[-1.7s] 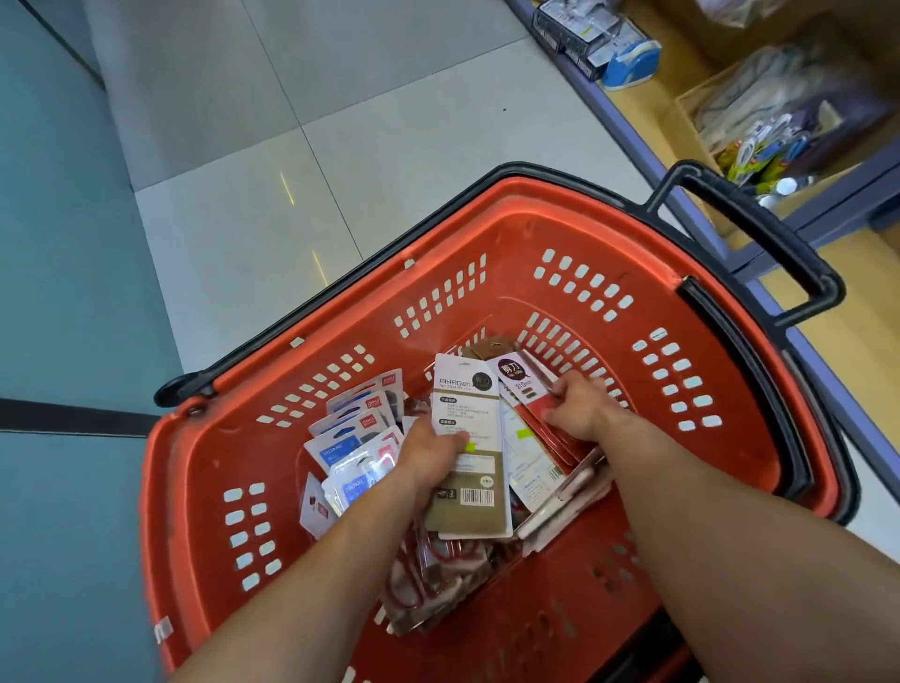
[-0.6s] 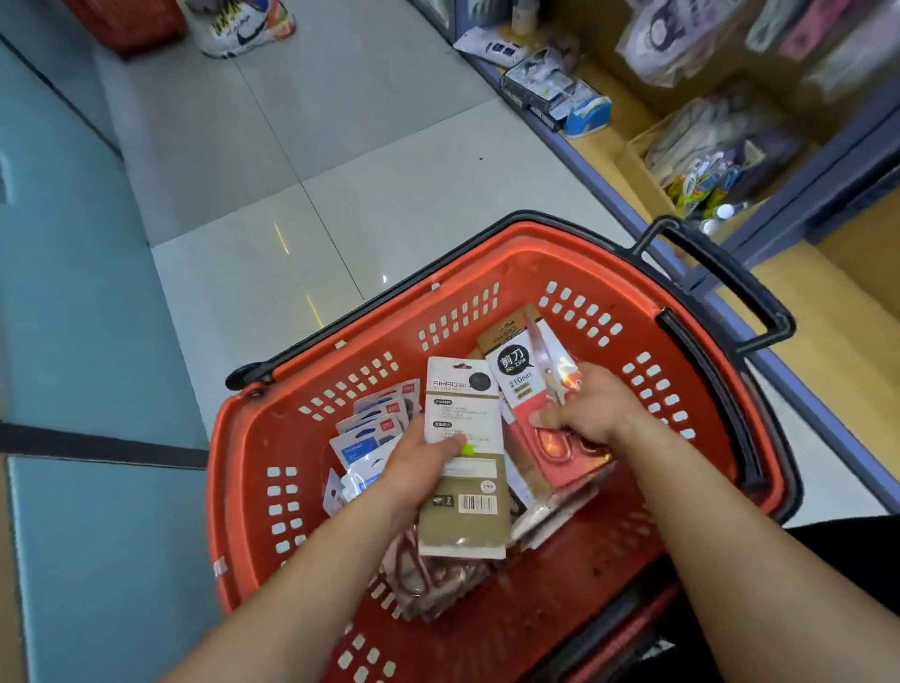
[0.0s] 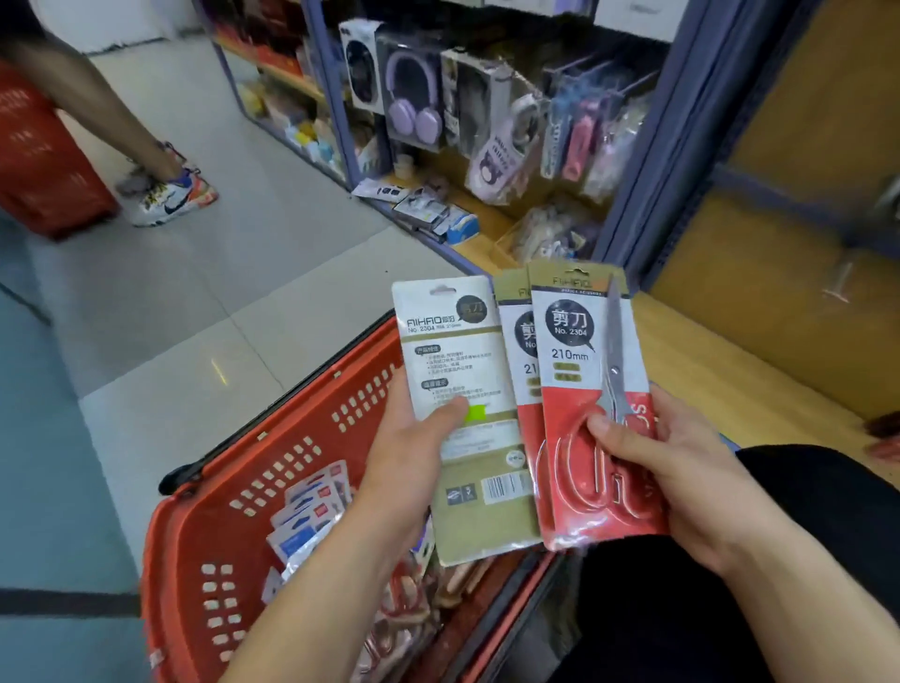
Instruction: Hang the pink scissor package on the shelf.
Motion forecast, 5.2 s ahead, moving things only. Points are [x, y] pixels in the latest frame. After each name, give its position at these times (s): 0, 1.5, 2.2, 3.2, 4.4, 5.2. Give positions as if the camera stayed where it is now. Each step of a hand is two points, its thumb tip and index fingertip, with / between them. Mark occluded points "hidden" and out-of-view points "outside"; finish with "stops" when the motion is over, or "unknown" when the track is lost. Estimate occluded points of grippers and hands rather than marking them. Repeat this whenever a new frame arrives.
pink scissor package: [464, 420] outside outside outside outside outside
pink scissor package: [593, 404] outside hidden outside outside outside
left hand: [463, 405]/[454, 361] outside outside outside outside outside
right hand: [591, 428]/[583, 397] outside outside outside outside outside

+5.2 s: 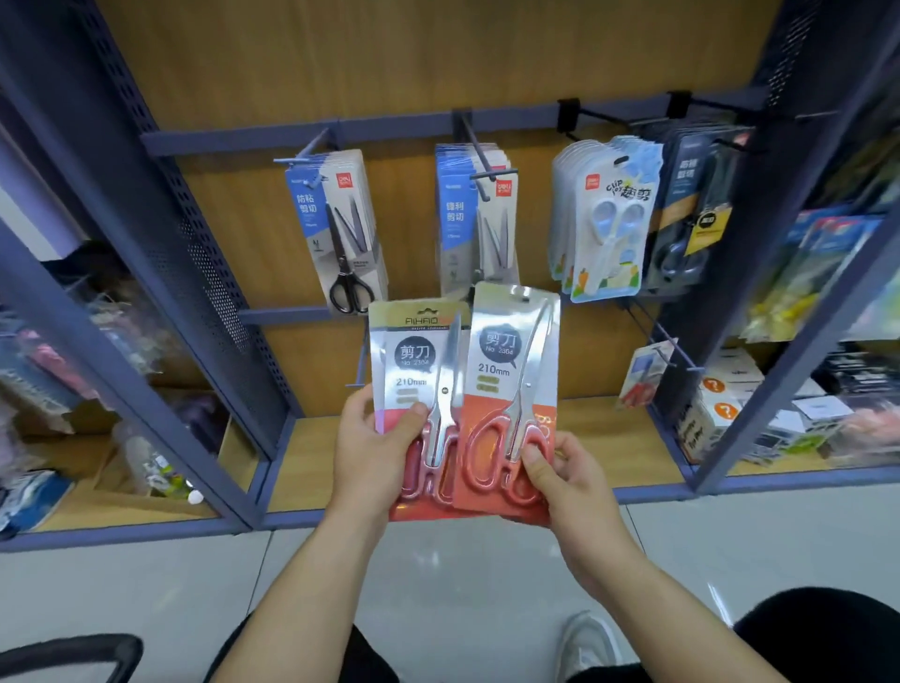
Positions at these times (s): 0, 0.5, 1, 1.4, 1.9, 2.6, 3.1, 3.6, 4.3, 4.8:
pink scissor package: [509, 401] [574, 545] [532, 458] [525, 461] [514, 415] [511, 403] [508, 389] [508, 389] [508, 389] hidden
pink scissor package: [419, 408] [440, 434] [431, 396] [430, 408] [449, 418] [501, 429] [531, 477] [530, 453] [520, 422] [512, 391]
pink scissor package: hidden hidden hidden hidden hidden [434, 422] [430, 423] [433, 426] [434, 429] [452, 443]
left hand: [424, 407]/[400, 385] [429, 423]/[406, 401] [418, 412]/[401, 390] [417, 421]/[401, 399] [437, 435]/[423, 413] [434, 428]/[422, 410] [423, 422]/[410, 404] [427, 424]/[413, 406] [429, 427]/[417, 411] [448, 441]/[434, 426]
right hand: [522, 447]/[518, 447] [590, 581]/[588, 570] [552, 504]/[550, 493] [544, 503]/[545, 491] [533, 458]/[552, 449] [502, 495]/[505, 468] [546, 534]/[545, 509] [544, 500]/[551, 475] [535, 451]/[549, 437] [499, 465]/[495, 455]

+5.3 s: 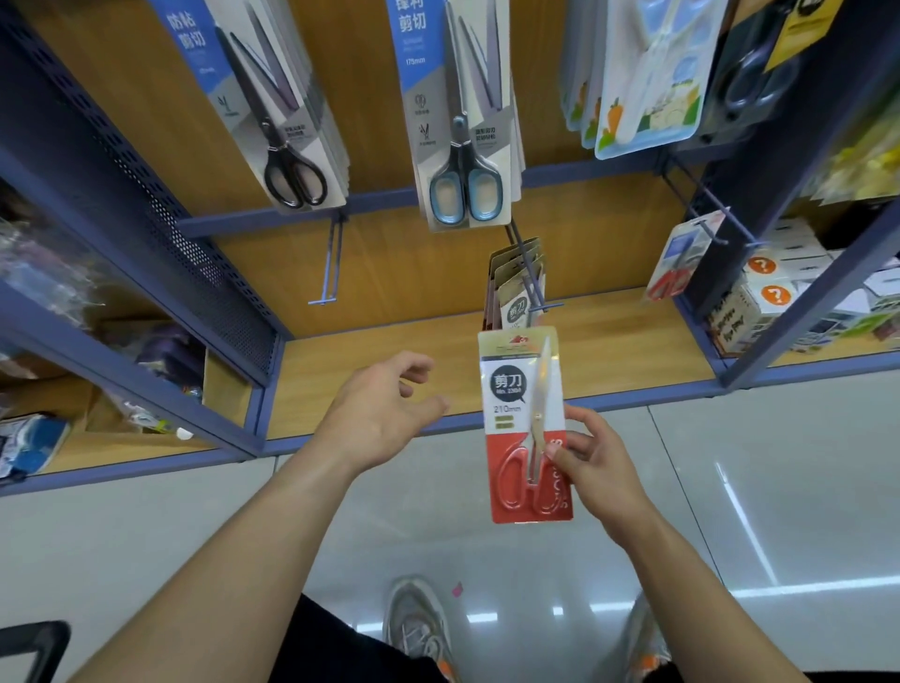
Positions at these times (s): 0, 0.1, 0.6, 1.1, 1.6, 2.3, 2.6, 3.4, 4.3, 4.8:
pink scissor package: [526, 425] [539, 417] [541, 375] [536, 322] [512, 332] stops
left hand: [449, 393]/[436, 360] [449, 390]/[437, 362] [446, 387]/[436, 364] [443, 387]/[433, 364] [350, 403]/[326, 352] outside outside outside outside outside
right hand: [545, 446]/[549, 418] [557, 437]/[563, 409] [566, 390]/[574, 364] [545, 371]/[563, 360] [427, 436]/[435, 391] outside outside outside outside outside

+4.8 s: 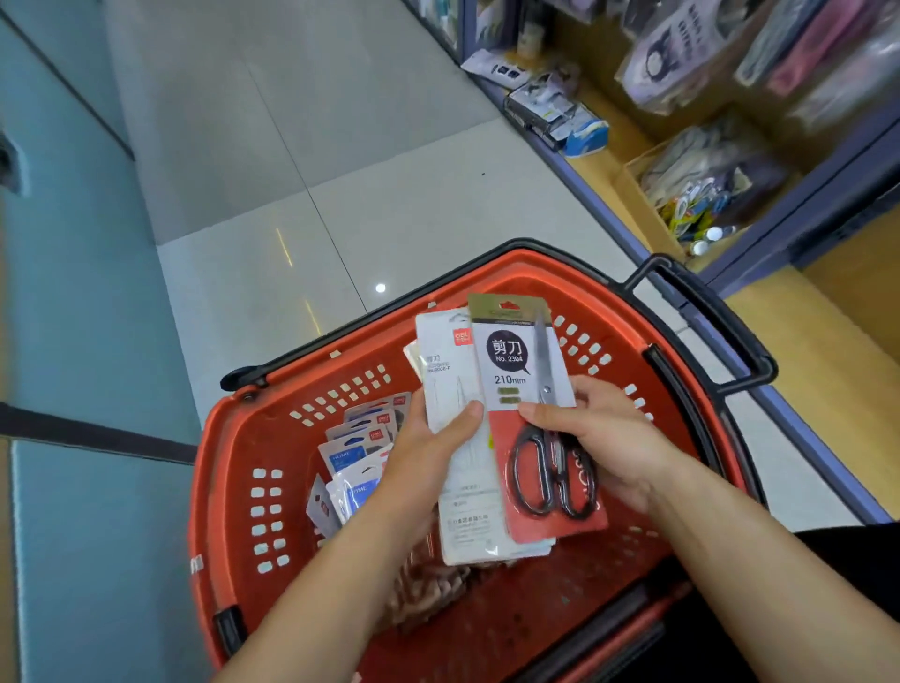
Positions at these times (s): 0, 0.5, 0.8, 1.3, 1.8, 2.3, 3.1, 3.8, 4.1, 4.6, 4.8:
red package of black-handled scissors: [536, 417] outside hidden hidden outside outside outside hidden hidden hidden hidden
blue-white package of black scissors: [467, 437] [847, 306] outside outside outside outside outside outside outside outside outside
left hand: [486, 407]/[463, 381] [852, 302]/[836, 248] outside outside outside outside outside outside outside outside outside
right hand: [521, 416]/[520, 393] outside unknown

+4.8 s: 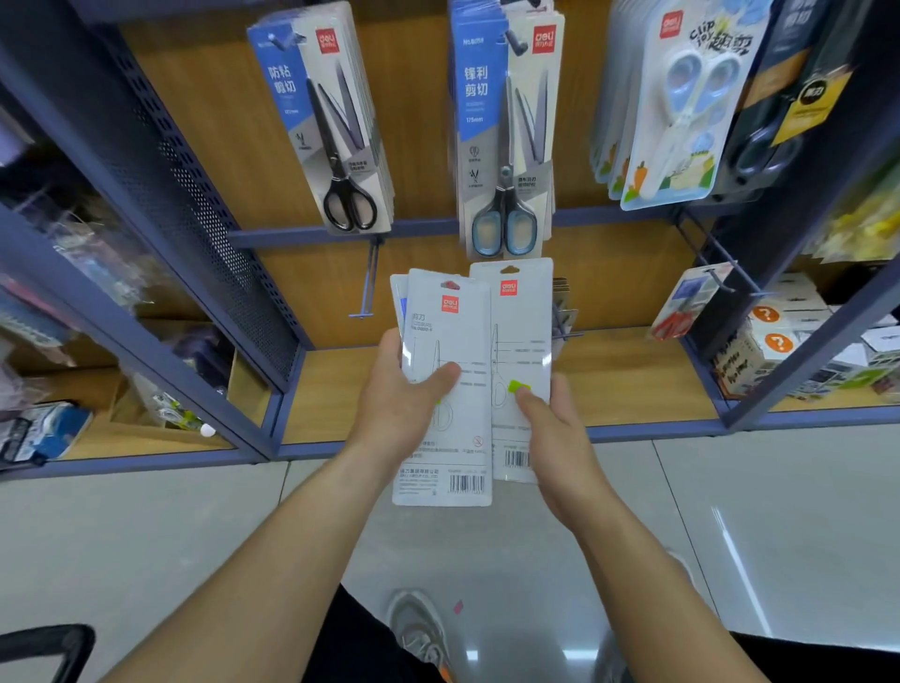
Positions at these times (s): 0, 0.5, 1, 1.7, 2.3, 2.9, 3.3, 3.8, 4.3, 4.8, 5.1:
blue-white package of black scissors: [517, 369] [520, 361] [514, 381] [522, 391] [487, 322] [311, 164] [306, 147] [298, 123] stops
blue-white package of black scissors: [444, 387] [456, 389] [457, 392] [429, 388] [364, 353] [277, 339] [293, 339] [302, 335] [400, 277] [344, 307] [357, 318]
white package of red-handled scissors: [398, 299] hidden hidden hidden hidden hidden hidden hidden [255, 322] [282, 318] [266, 329]
left hand: [453, 360]/[434, 334] [462, 358]/[437, 333] [488, 367]/[454, 336] [446, 364]/[428, 330] [366, 324]/[341, 295] [251, 304]/[216, 283] [262, 305]/[230, 288] [275, 295]/[247, 285] [249, 301]/[235, 288] [296, 291]/[300, 279] [307, 315]/[294, 287]
right hand: [517, 388]/[509, 369] [513, 383]/[501, 339] [481, 390]/[519, 344] [535, 401]/[532, 385] [511, 335]/[509, 320] [348, 169]/[346, 164] [329, 141]/[354, 172] [310, 348]/[321, 318] [395, 290]/[395, 286] [333, 326]/[348, 315] [354, 327]/[355, 318]

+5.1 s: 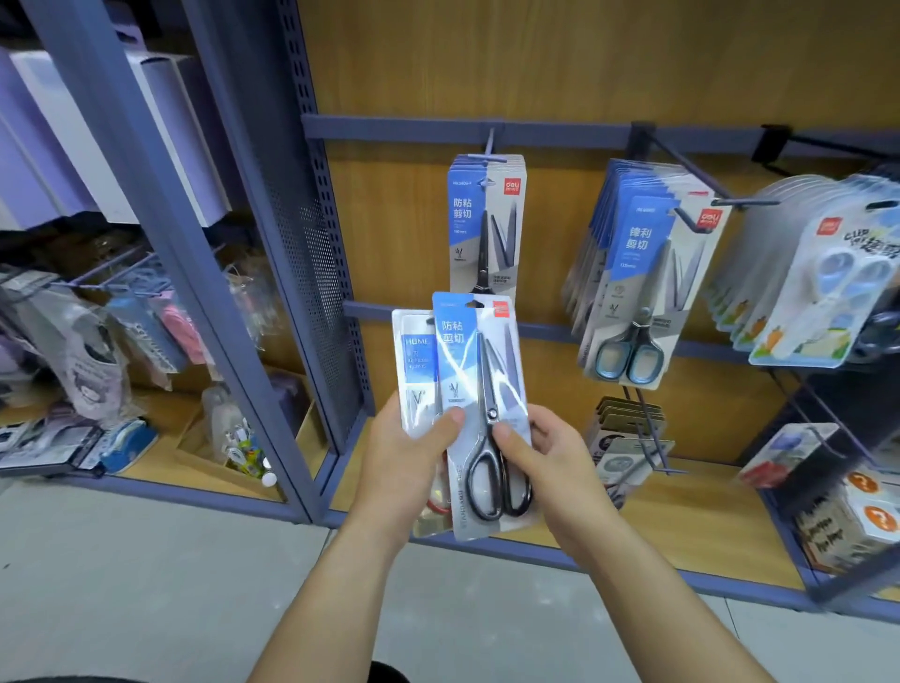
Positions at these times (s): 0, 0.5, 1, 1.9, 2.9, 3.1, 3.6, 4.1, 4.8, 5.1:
blue-white package of black scissors: [482, 415] [519, 313] [499, 282] [481, 252] stops
white package of red-handled scissors: [418, 415] [426, 408] [408, 398] [473, 413] [813, 548] [822, 530] [814, 511] [787, 472] [829, 478] [829, 478]
left hand: [457, 410]/[451, 382] [439, 400]/[427, 376] [419, 388]/[402, 376] [481, 416]/[465, 394] [724, 565]/[710, 508] [741, 544]/[725, 474] [737, 525]/[716, 472] [739, 515]/[723, 471] [541, 526]/[516, 458] outside/[120, 621]
right hand: [493, 428]/[491, 418] [526, 345]/[535, 333] [500, 294]/[509, 289] [486, 443]/[496, 410] [823, 567]/[833, 553] [842, 546]/[849, 535] [828, 521]/[842, 505] [806, 482]/[837, 468] [657, 483]/[665, 442] [395, 522]/[412, 452]

